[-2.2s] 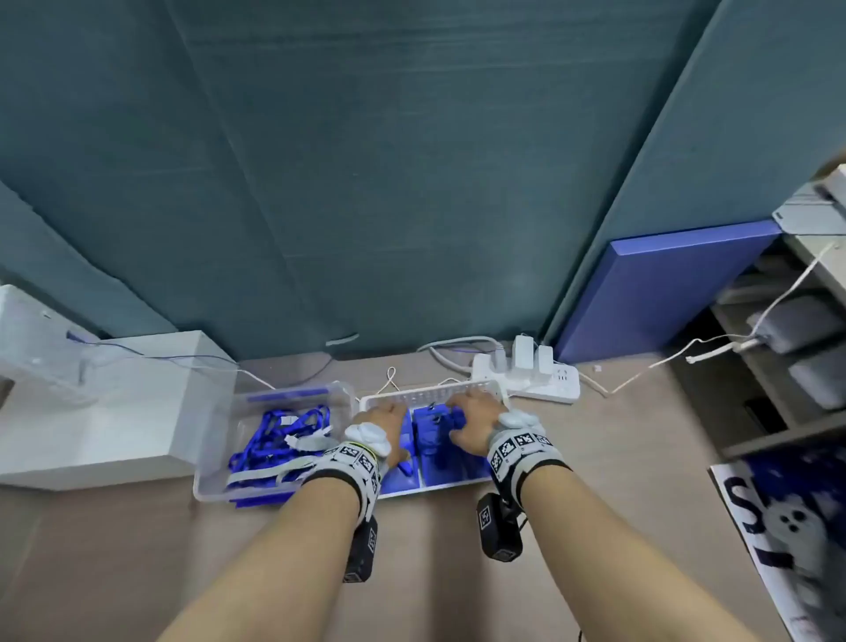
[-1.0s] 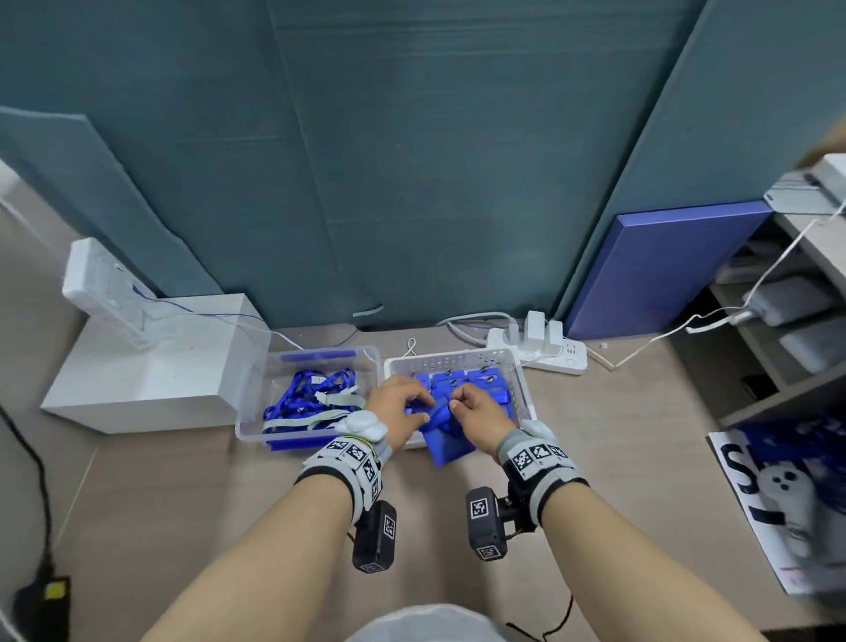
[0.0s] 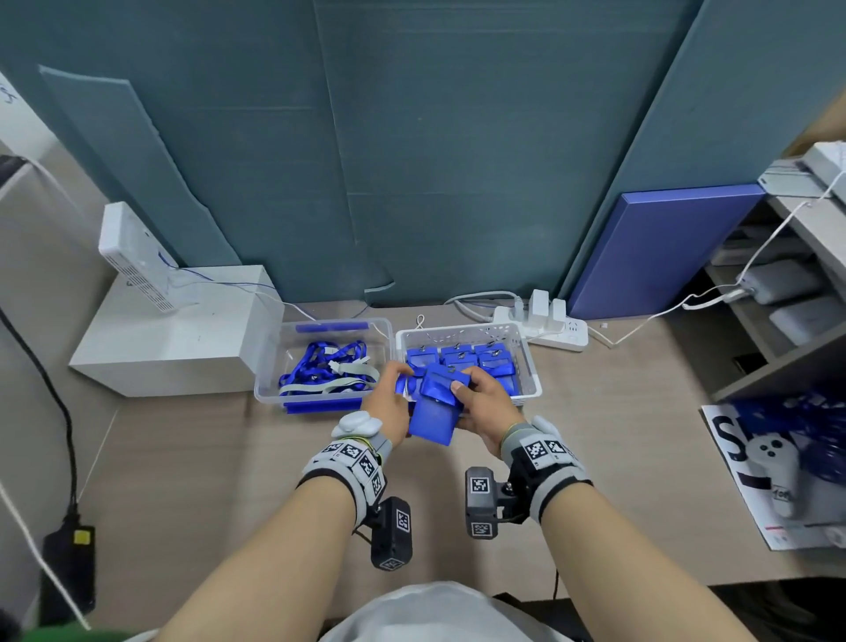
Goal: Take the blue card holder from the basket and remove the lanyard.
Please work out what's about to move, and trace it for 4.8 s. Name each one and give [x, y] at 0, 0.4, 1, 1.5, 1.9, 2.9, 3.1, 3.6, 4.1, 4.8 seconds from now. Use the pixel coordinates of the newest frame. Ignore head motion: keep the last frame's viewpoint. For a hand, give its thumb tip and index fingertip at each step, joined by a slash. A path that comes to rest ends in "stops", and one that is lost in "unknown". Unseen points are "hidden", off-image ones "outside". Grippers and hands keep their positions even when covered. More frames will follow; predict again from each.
blue card holder: [436, 410] [440, 381] [443, 417] [452, 376] [469, 421] [433, 448] [404, 460] [338, 493] [336, 487] [471, 490]
blue lanyard with metal clip: [440, 384] [451, 377] [435, 387] [460, 388] [403, 352] [385, 405] [361, 416] [276, 467] [272, 475] [266, 486]
left hand: [397, 403]/[412, 382] [407, 426]/[420, 436] [400, 362]/[405, 354] [453, 415]/[445, 435] [406, 346]/[410, 338] [401, 419]/[390, 428] [374, 430]/[370, 435] [289, 474]/[284, 477] [287, 461]/[292, 463] [451, 480]/[449, 474]
right hand: [454, 386]/[451, 388] [470, 377]/[468, 375] [459, 394]/[457, 397] [477, 366]/[484, 363] [481, 411]/[452, 398] [427, 423]/[424, 415] [400, 432]/[398, 423] [346, 470]/[339, 462] [355, 462]/[349, 453] [487, 491]/[490, 481]

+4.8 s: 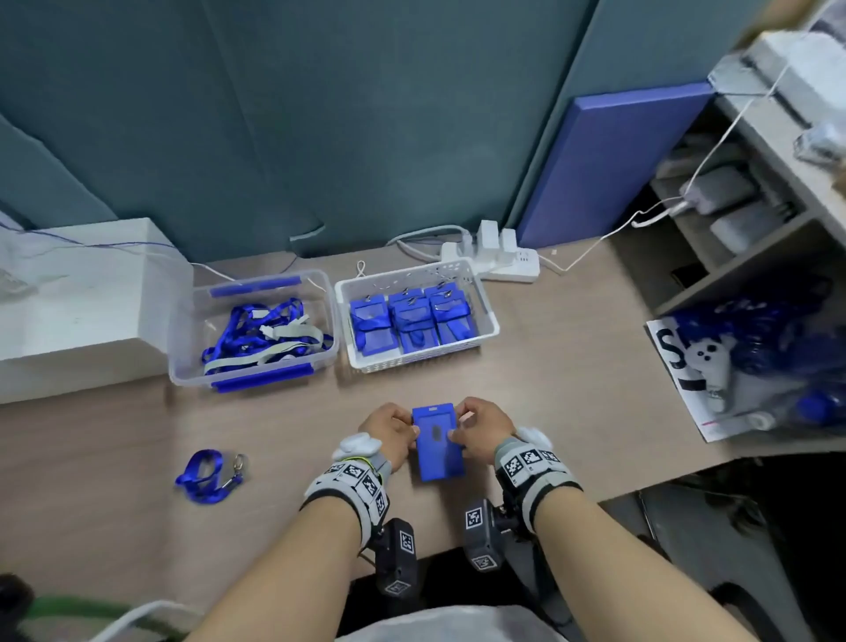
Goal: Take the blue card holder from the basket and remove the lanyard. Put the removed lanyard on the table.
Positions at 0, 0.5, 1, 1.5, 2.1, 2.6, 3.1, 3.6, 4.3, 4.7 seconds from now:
blue card holder: [438, 442] [468, 415] [490, 408] [481, 412] stops
blue card holder: [414, 322] [414, 322] [414, 322] [414, 322] [411, 320] [409, 333] [400, 368] [388, 376] [371, 365] [380, 337]
blue lanyard with metal clip: [412, 314] [412, 314] [412, 314] [412, 314] [410, 310] [407, 314] [393, 349] [379, 356] [371, 346] [401, 318]
left hand: [414, 433]/[412, 428] [448, 417]/[440, 403] [469, 409]/[464, 405] [404, 319]/[400, 319] [400, 322]/[386, 314] [391, 329]/[394, 300] [367, 359]/[370, 363] [341, 373]/[343, 372] [337, 391]/[356, 387] [375, 375]/[364, 405]
right hand: [452, 438]/[455, 428] [474, 413]/[482, 405] [494, 408]/[506, 401] [444, 302]/[443, 304] [429, 313]/[432, 304] [406, 313]/[415, 320] [402, 340]/[414, 346] [387, 346]/[394, 357] [387, 341]/[383, 345] [405, 319]/[414, 329]

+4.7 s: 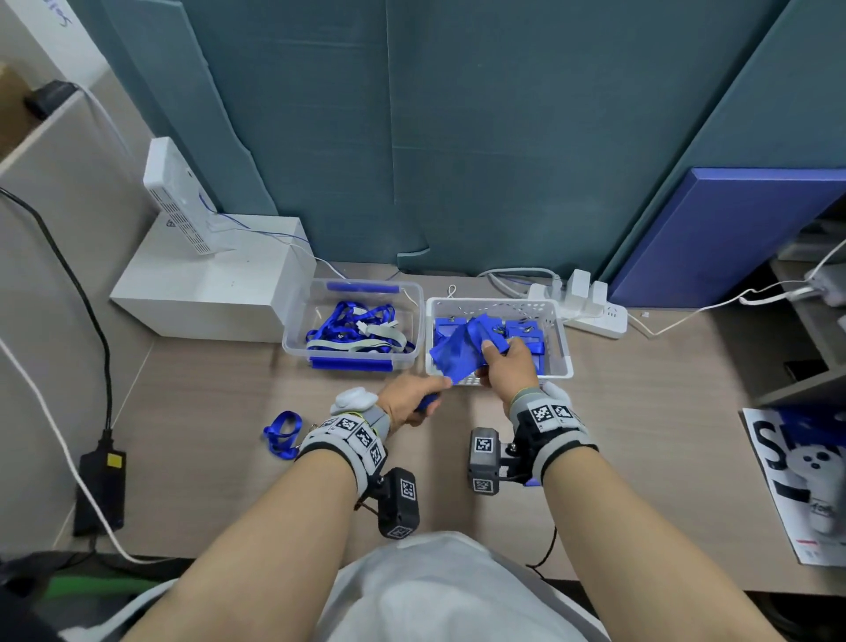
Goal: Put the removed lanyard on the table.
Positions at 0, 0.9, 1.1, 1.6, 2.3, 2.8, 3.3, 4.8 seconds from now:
blue card holder: [459, 352] [460, 345] [461, 354] [467, 394] [453, 412] [413, 425] [404, 423] [415, 407]
blue lanyard with metal clip: [482, 338] [437, 357] [428, 361] [400, 359] [397, 382] [368, 383] [370, 378] [357, 378]
left hand: [449, 381]/[434, 404] [419, 340]/[434, 355] [433, 353]/[433, 383] [398, 336]/[415, 343] [419, 383]/[420, 389] [382, 394]/[380, 398] [376, 391]/[374, 393] [344, 371]/[347, 383]
right hand: [485, 341]/[491, 352] [486, 345]/[488, 338] [485, 346]/[483, 350] [475, 379]/[453, 368] [450, 394]/[442, 388] [409, 408]/[404, 404] [398, 404]/[395, 399] [422, 388]/[414, 382]

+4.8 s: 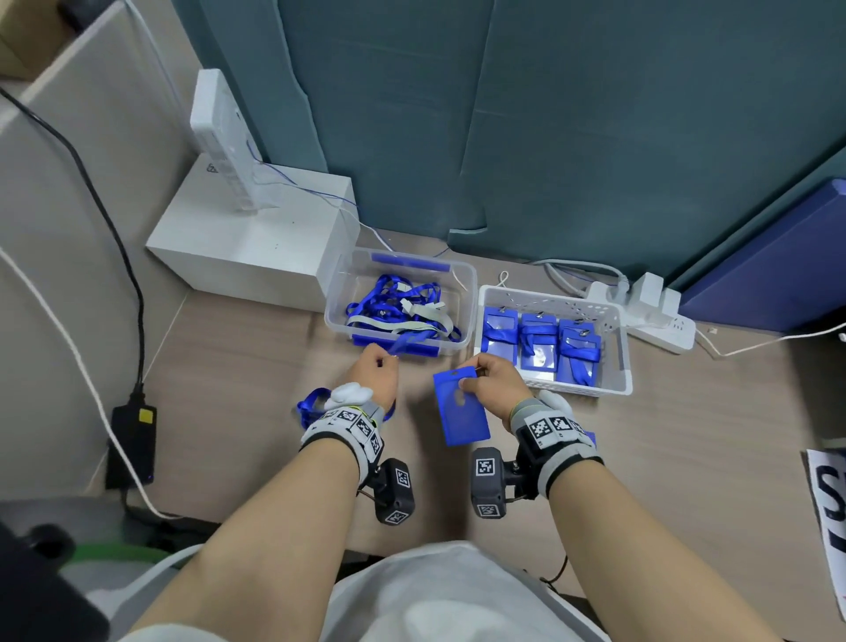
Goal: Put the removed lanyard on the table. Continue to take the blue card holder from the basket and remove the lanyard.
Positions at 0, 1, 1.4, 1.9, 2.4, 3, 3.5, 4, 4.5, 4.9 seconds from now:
blue card holder: [461, 406] [522, 433] [578, 464] [577, 464] [570, 459] stops
blue lanyard with metal clip: [395, 360] [347, 399] stops
blue card holder: [578, 353] [578, 353] [578, 353] [578, 353] [578, 353] [578, 353] [572, 350] [562, 367] [522, 388] [512, 396]
blue lanyard with metal clip: [579, 344] [579, 344] [579, 344] [579, 344] [579, 344] [579, 344] [575, 340] [562, 353] [521, 368] [511, 373]
left hand: [388, 356]/[390, 369] [499, 418]/[498, 417] [550, 444]/[553, 444] [560, 450]/[552, 445] [567, 422]/[558, 430] [566, 363]/[562, 348] [562, 344]/[552, 334] [554, 354]/[565, 341] [490, 358]/[496, 359] [498, 372]/[506, 369]
right hand: [469, 386]/[463, 379] [527, 416]/[538, 410] [600, 457]/[599, 449] [603, 462]/[601, 452] [611, 438]/[612, 437] [589, 365]/[591, 334] [596, 353]/[598, 326] [576, 341]/[586, 359] [535, 364]/[541, 375] [521, 373]/[519, 377]

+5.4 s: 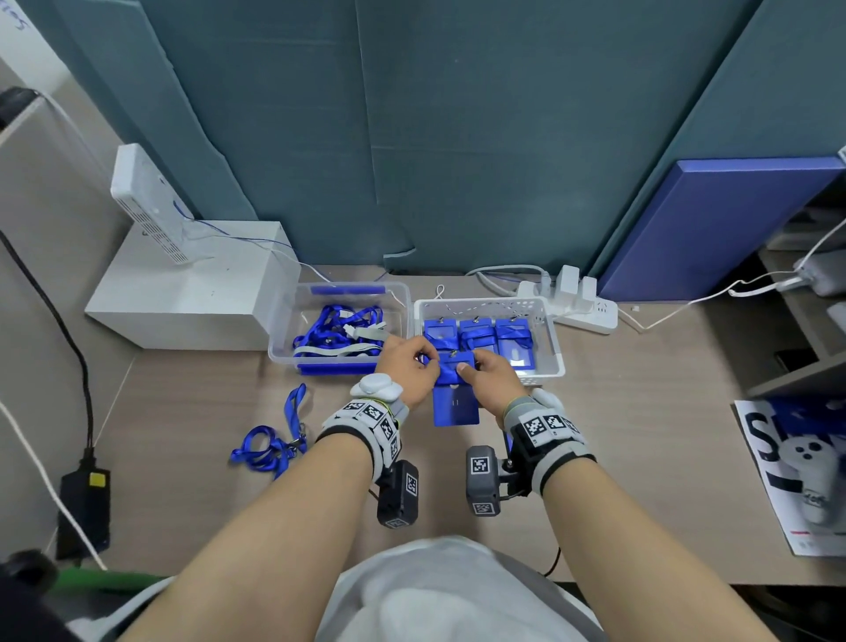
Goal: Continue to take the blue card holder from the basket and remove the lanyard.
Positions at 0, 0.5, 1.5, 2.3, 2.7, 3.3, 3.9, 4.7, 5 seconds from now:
blue card holder: [455, 390] [451, 371] [451, 371] [472, 395] [463, 415] [427, 432] [362, 447] [338, 445] [368, 435]
blue lanyard with metal clip: [451, 368] [457, 353] [444, 348] [444, 347] [433, 373] [385, 397] [319, 420] [305, 412] [298, 415]
left hand: [431, 363]/[436, 362] [410, 375]/[431, 371] [436, 332]/[435, 318] [423, 339]/[428, 365] [420, 362]/[437, 354] [402, 403]/[397, 403] [331, 424]/[323, 425] [294, 422]/[294, 408] [344, 413]/[346, 409]
right hand: [460, 365]/[465, 376] [471, 357]/[466, 361] [472, 360]/[482, 366] [484, 375]/[472, 363] [466, 399]/[444, 389] [422, 420]/[412, 411] [351, 438]/[356, 422] [336, 425]/[330, 418] [368, 417]/[370, 407]

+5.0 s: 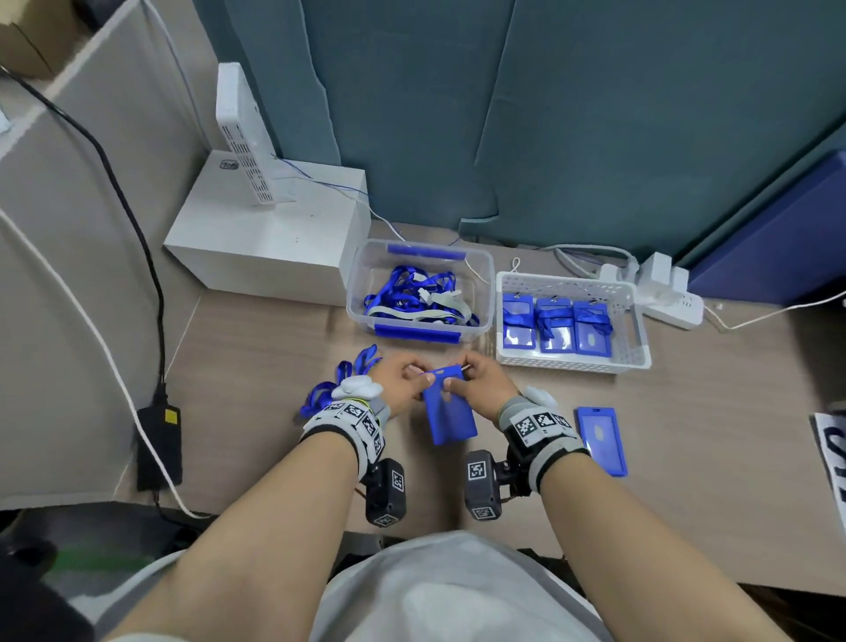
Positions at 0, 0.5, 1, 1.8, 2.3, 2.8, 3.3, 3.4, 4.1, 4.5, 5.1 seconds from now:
blue card holder: [448, 405] [582, 433] [606, 441] [614, 443] [615, 446] [615, 446] [615, 446] [615, 446] [615, 446] [615, 446] hidden
blue card holder: [518, 323] [518, 323] [518, 323] [518, 323] [518, 323] [518, 323] [518, 323] [518, 323] [570, 335] [561, 372] [542, 385]
blue lanyard with metal clip: [518, 314] [518, 314] [518, 314] [518, 314] [518, 314] [518, 314] [537, 318] [541, 319] [573, 326] [563, 362] [540, 379]
left hand: [426, 380]/[427, 377] [565, 408]/[576, 401] [593, 414]/[584, 407] [592, 426]/[581, 430] [610, 412]/[596, 420] [552, 331]/[542, 311] [523, 329]/[520, 310] [520, 329]/[517, 308] [546, 336]/[570, 319] [546, 369]/[549, 362] [520, 375]/[523, 367]
right hand: [448, 387]/[453, 377] [608, 424]/[609, 416] [620, 443]/[623, 437] [636, 446]/[634, 442] [659, 429]/[650, 424] [588, 333]/[579, 319] [552, 333]/[541, 321] [554, 331]/[544, 320] [586, 324]/[584, 335] [575, 361]/[575, 365] [548, 371]/[558, 378]

